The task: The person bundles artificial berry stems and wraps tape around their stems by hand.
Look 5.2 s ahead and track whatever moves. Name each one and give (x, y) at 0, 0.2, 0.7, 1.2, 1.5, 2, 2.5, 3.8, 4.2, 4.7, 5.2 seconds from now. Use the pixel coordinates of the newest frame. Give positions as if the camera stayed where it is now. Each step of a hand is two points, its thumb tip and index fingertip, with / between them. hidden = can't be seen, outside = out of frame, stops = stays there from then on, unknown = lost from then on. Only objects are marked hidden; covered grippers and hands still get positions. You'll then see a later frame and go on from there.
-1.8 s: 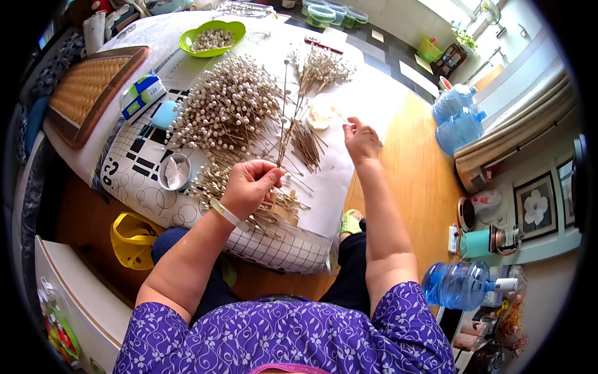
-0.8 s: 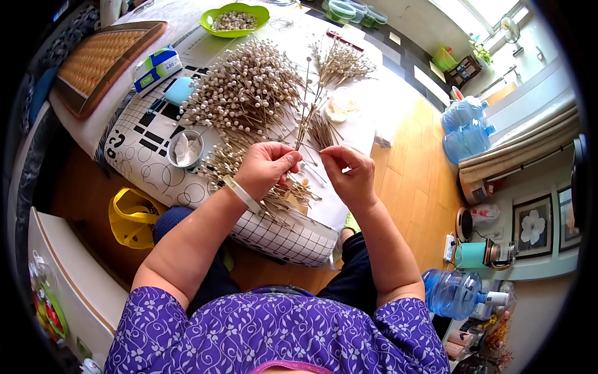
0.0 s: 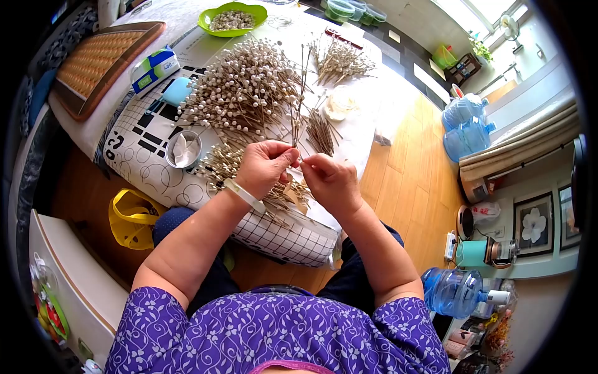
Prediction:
berry stem sprig with taped base: (297, 108) (295, 107) (295, 107) (296, 109) (308, 115) (328, 125) (334, 127) (332, 123) (306, 111) (265, 80) (314, 111)
tan floral tape strip: (292, 195) (293, 195) hidden hidden hidden (287, 205) (287, 207) (299, 189) (275, 201) (281, 176) (296, 204)
left hand: (296, 152)/(297, 154) (295, 151)/(297, 153) (296, 148)/(299, 151) (297, 150)/(298, 153) (300, 156)/(302, 160) (308, 167)/(312, 171) (308, 170)/(311, 177) (307, 166)/(309, 169) (294, 151)/(298, 158) (259, 122)/(266, 127) (294, 153)/(298, 158)
right hand: (307, 165)/(309, 168) (302, 165)/(306, 169) (296, 169)/(303, 172) (296, 174)/(302, 176) (306, 167)/(308, 165) (319, 156)/(315, 153) (317, 159)/(318, 162) (313, 152)/(315, 160) (309, 169)/(287, 162) (304, 189)/(298, 188) (288, 182)/(291, 184)

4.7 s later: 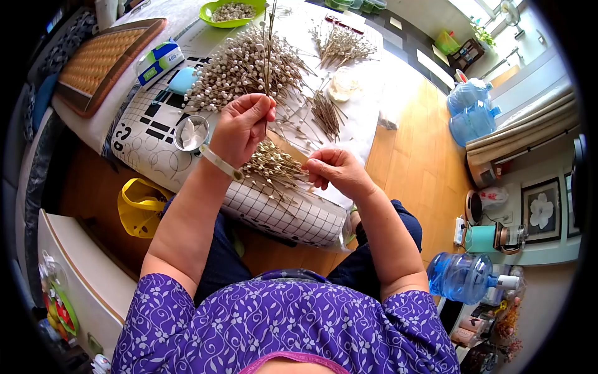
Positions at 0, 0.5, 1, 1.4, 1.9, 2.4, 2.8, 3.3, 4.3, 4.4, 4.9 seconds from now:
berry stem sprig with taped base: (268, 58) (317, 86) (331, 103) (341, 103) (338, 103) (340, 104) (346, 100) (334, 103) stops
tan floral tape strip: (288, 150) (303, 177) (313, 154) (314, 158) stops
left hand: (264, 98)/(271, 103) (300, 127)/(304, 132) (309, 136)/(311, 140) (311, 139)/(312, 143) (312, 138)/(311, 143) (310, 135)/(313, 128) (312, 135)/(315, 130) (309, 134)/(310, 130) (314, 140)/(314, 144) stops
right hand: (311, 163)/(305, 163) (295, 155)/(297, 158) (321, 128)/(319, 131) (320, 136)/(318, 133) (318, 135)/(316, 136) (318, 132)/(316, 134) (321, 132)/(318, 131) (318, 130)/(313, 132) (318, 133)/(315, 135) stops

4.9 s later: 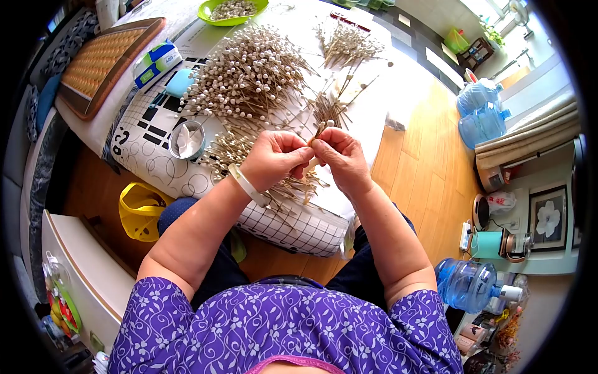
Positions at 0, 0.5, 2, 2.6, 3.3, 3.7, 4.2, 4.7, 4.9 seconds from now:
berry stem sprig with taped base: (338, 108) (340, 112) (333, 105) (335, 106) (336, 107) (326, 109) (303, 107) (311, 100) (310, 101)
tan floral tape strip: (309, 172) (310, 176) (310, 179) (311, 179) (314, 181) (311, 184) stops
left hand: (311, 151)/(311, 157) (308, 147)/(310, 152) (307, 146)/(311, 152) (311, 149)/(312, 157) (317, 157)/(317, 161) (317, 160)/(316, 162) (307, 144)/(310, 143) stops
right hand: (316, 143)/(315, 146) (319, 142)/(315, 143) (319, 140)/(316, 142) (317, 141)/(313, 144) (320, 145)/(317, 145) (319, 147)/(317, 148) (308, 158)/(310, 155) stops

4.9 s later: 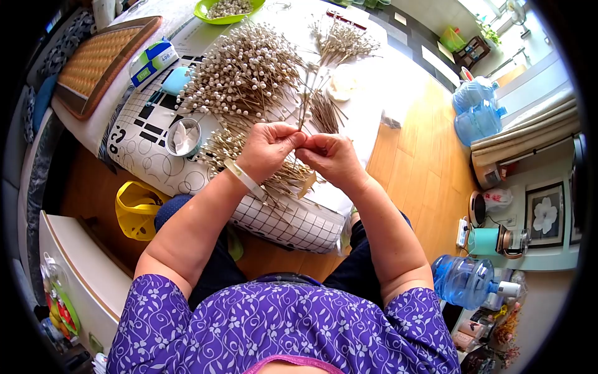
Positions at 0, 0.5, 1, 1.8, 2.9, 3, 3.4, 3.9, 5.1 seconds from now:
berry stem sprig with taped base: (306, 97) (304, 96) (297, 92) (300, 91) (337, 98) (334, 101) (330, 107) (365, 148) (375, 161)
tan floral tape strip: (307, 182) (306, 181) (303, 178) (307, 174) (311, 162) (310, 166) (303, 172) (317, 210) (318, 225)
left hand: (305, 140)/(307, 139) (305, 138)/(307, 139) (298, 127)/(302, 137) (300, 137)/(303, 136) (308, 151)/(311, 153) (307, 153)/(310, 154) (308, 155)/(309, 155) (326, 200)/(327, 198) (324, 217)/(326, 213)
right hand: (301, 151)/(304, 155) (300, 150)/(300, 155) (298, 152)/(296, 155) (301, 145)/(300, 148) (311, 131)/(315, 139) (311, 133)/(315, 141) (341, 111)/(327, 112) (314, 108)/(316, 108) (361, 29)/(361, 29)

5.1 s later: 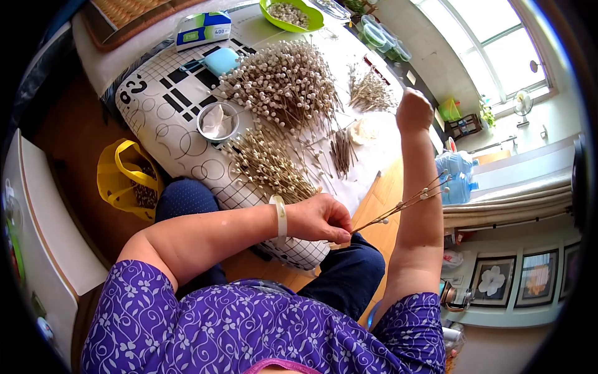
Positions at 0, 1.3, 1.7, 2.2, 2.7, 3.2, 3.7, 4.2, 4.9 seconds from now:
berry stem sprig with taped base: (397, 208) (395, 261) (396, 263) (394, 264) (393, 266) (396, 263) (392, 264) stops
left hand: (347, 239)/(346, 237) (342, 282)/(339, 280) stops
right hand: (406, 98)/(406, 98) (312, 179)/(314, 180) (350, 194)/(348, 198) (340, 189)/(339, 193) (342, 181)/(342, 181) (330, 177)/(333, 179) (324, 178)/(327, 179) (321, 178)/(321, 178) (338, 178)/(337, 178)

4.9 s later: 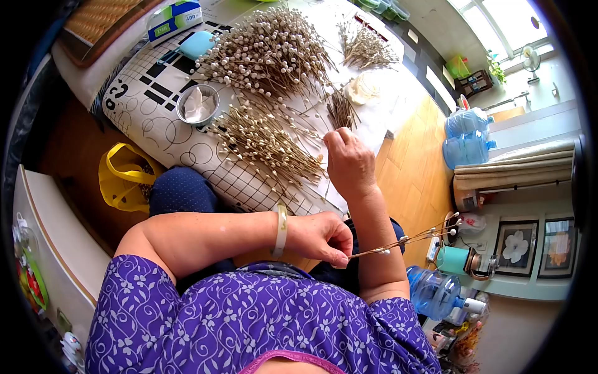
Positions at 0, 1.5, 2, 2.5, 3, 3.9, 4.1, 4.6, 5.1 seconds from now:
berry stem sprig with taped base: (405, 240) hidden (402, 246) (402, 246) (401, 246) (396, 167) (400, 178) stops
tan floral tape strip: hidden hidden hidden hidden hidden (340, 218) (344, 212) (346, 205) (352, 201)
small bunch of loose berry stems: hidden (343, 155) (344, 154) (344, 156) (348, 161) (384, 136) (374, 129) (380, 131) (381, 128)
right hand: (333, 142)/(332, 143) (339, 175)/(345, 183) (338, 173)/(342, 181) (335, 177)/(347, 184) (342, 175)/(363, 173) (360, 169)/(358, 171) (348, 171)/(347, 169) (346, 172)/(349, 173) (345, 166)/(346, 169)

